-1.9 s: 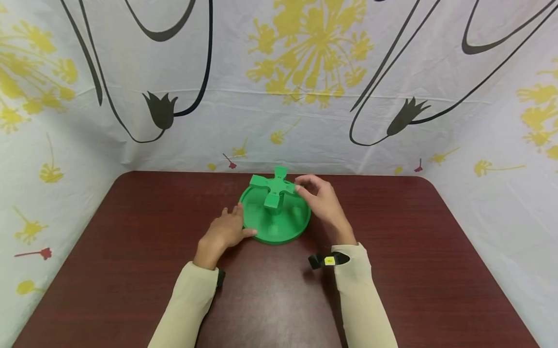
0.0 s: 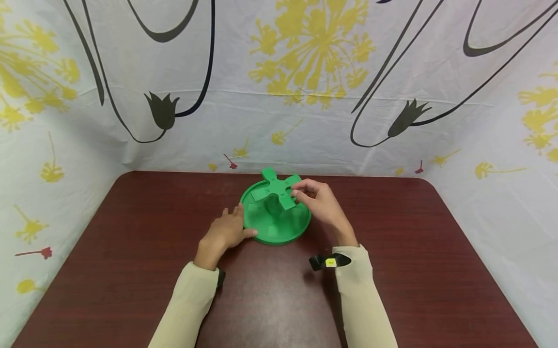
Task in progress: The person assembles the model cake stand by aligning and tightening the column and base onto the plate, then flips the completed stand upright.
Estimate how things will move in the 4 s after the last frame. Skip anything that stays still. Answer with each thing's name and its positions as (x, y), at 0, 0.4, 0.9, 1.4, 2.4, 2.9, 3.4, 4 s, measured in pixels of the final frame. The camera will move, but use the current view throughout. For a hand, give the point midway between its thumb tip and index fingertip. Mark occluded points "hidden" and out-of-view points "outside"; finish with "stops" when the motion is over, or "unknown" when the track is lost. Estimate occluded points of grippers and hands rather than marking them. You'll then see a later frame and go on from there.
right hand: (297, 192) (291, 196) (303, 183) (299, 189) (301, 184) (299, 189) (288, 196) (286, 194)

